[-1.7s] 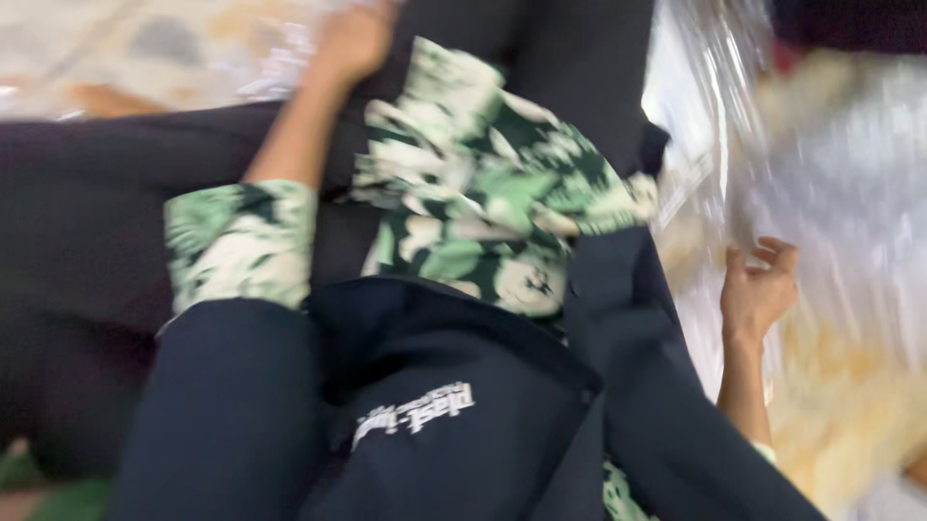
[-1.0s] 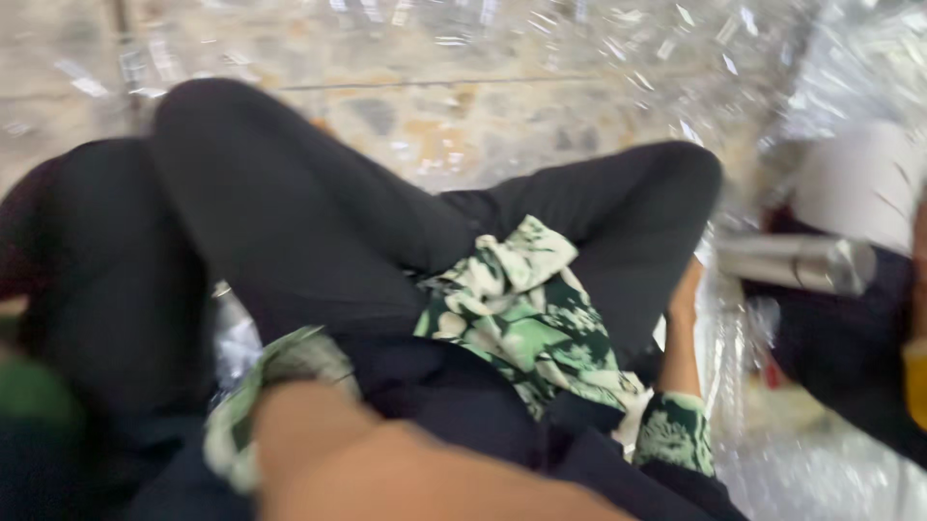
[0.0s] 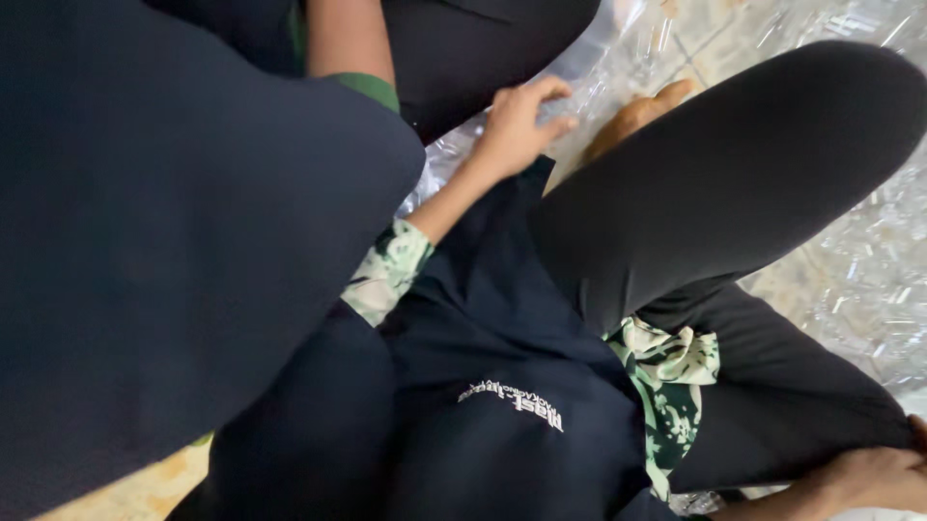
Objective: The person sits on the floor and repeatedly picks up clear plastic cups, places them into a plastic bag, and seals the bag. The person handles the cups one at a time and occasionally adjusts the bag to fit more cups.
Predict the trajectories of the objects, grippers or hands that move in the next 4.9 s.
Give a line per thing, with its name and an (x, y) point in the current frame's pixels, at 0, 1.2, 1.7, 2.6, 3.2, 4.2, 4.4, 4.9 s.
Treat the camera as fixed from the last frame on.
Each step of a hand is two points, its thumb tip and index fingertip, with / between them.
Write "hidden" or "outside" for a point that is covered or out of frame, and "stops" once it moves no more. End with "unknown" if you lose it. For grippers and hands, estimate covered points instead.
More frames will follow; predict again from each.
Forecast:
clear plastic bag: hidden hidden hidden (541, 102) (593, 110) outside (917, 282) (832, 236)
left hand: (575, 120)/(566, 87) (553, 65)/(552, 43) (558, 67)/(546, 34) (532, 80)/(519, 96) (553, 95)/(536, 123) outside (912, 220)/outside (850, 137)/(882, 135)
right hand: (912, 446)/(923, 415) (861, 436)/(875, 404) (843, 429)/(856, 399) (823, 428)/(838, 396) (830, 404)/(835, 381) outside outside outside

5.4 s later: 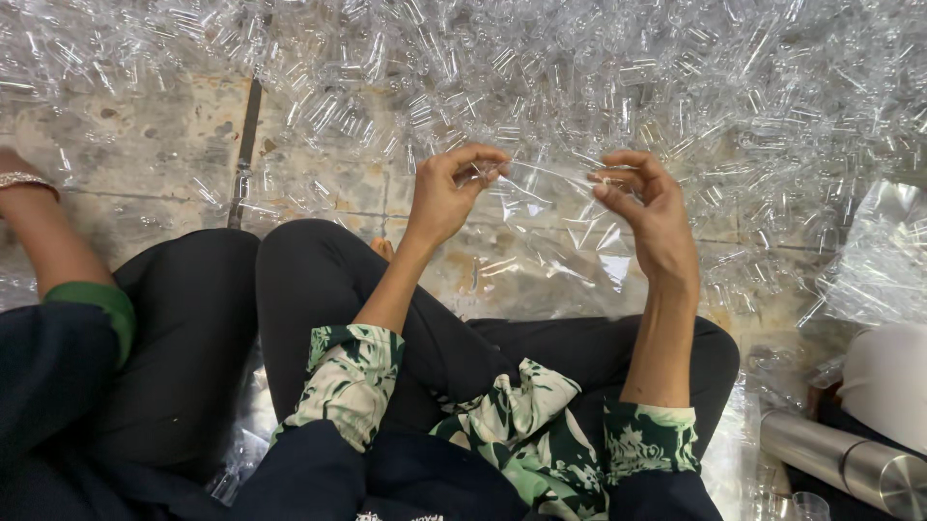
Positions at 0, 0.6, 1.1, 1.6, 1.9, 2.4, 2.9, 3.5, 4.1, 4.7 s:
clear plastic bag: (553, 232) (546, 231) (550, 182) (579, 217) (561, 208) (553, 255) (536, 265) (487, 271) (471, 244) (421, 203)
left hand: (495, 173)/(505, 153) (515, 186)/(512, 143) (534, 218)/(537, 200) (527, 178)/(524, 204) (513, 157)/(513, 196) (518, 197)/(536, 216) (538, 294)/(525, 298) (470, 237)/(442, 251) (447, 225)/(433, 246) (443, 266)/(417, 270)
right hand: (600, 190)/(611, 167) (609, 179)/(619, 167) (601, 173)/(588, 171) (532, 182)/(536, 200) (491, 217)/(500, 232) (545, 178)/(545, 220) (578, 181)/(569, 206) (539, 229)/(549, 226) (525, 252)/(533, 250) (486, 263)/(506, 253)

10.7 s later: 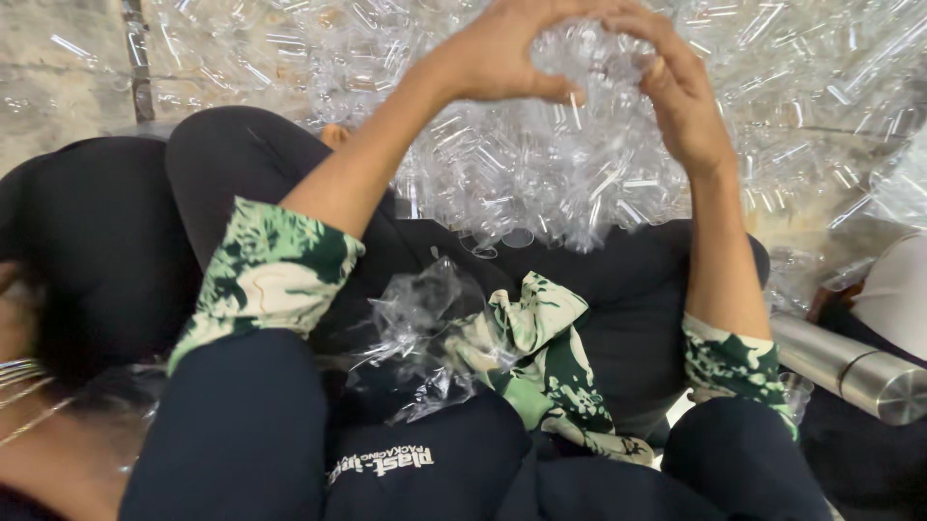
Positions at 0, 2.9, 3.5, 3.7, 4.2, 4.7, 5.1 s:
stack of clear plastic cups: hidden hidden hidden hidden (521, 172) (501, 165) (509, 163)
right hand: (653, 66)/(620, 35) (627, 34)/(643, 1) (556, 156)/(550, 109) (558, 165)/(558, 110) (570, 178)/(571, 174) (539, 115)/(554, 79) (563, 174)/(566, 128)

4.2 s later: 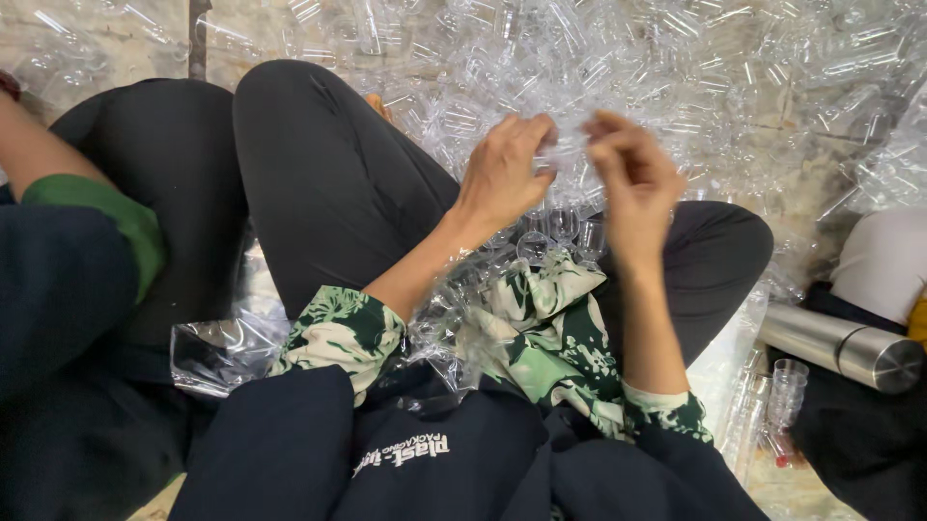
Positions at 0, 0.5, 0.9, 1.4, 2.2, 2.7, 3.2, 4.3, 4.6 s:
stack of clear plastic cups: (547, 148) (530, 141) (537, 140) (543, 137) (511, 118) (508, 109) (578, 128) (560, 109) (531, 86)
left hand: (549, 163)/(546, 139) (534, 150)/(526, 128) (539, 152)/(536, 122) (560, 160)/(556, 119) (528, 144)/(522, 120) (529, 134)/(518, 110) (547, 155)/(546, 115) (559, 176)/(543, 105) (534, 135)/(515, 73)
right hand: (596, 145)/(595, 143) (566, 98)/(581, 66) (592, 135)/(596, 97) (603, 136)/(624, 113) (632, 114)/(632, 88) (655, 117)/(649, 126) (598, 143)/(689, 74) (611, 156)/(605, 122) (576, 233)/(583, 220)

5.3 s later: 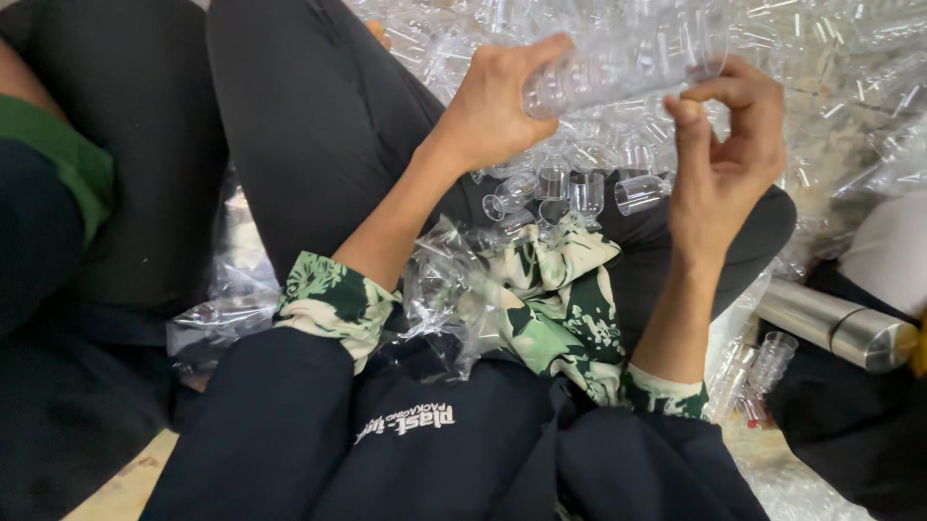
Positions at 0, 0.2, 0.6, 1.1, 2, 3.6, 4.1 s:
stack of clear plastic cups: (623, 65) (602, 66) (596, 50) (569, 48) (582, 88) hidden (533, 92)
left hand: (551, 113)/(565, 40) (551, 112)/(564, 39) (547, 100)/(549, 25) (537, 95)/(537, 20) (574, 138)/(594, 84) (549, 140)/(550, 144) (552, 109)/(548, 88)
right hand: (681, 100)/(686, 100) (669, 101)/(663, 97) (575, 221)/(582, 209) (639, 127)/(658, 108) (688, 97)/(669, 104) (744, 306)/(742, 303) (636, 87)/(630, 91)

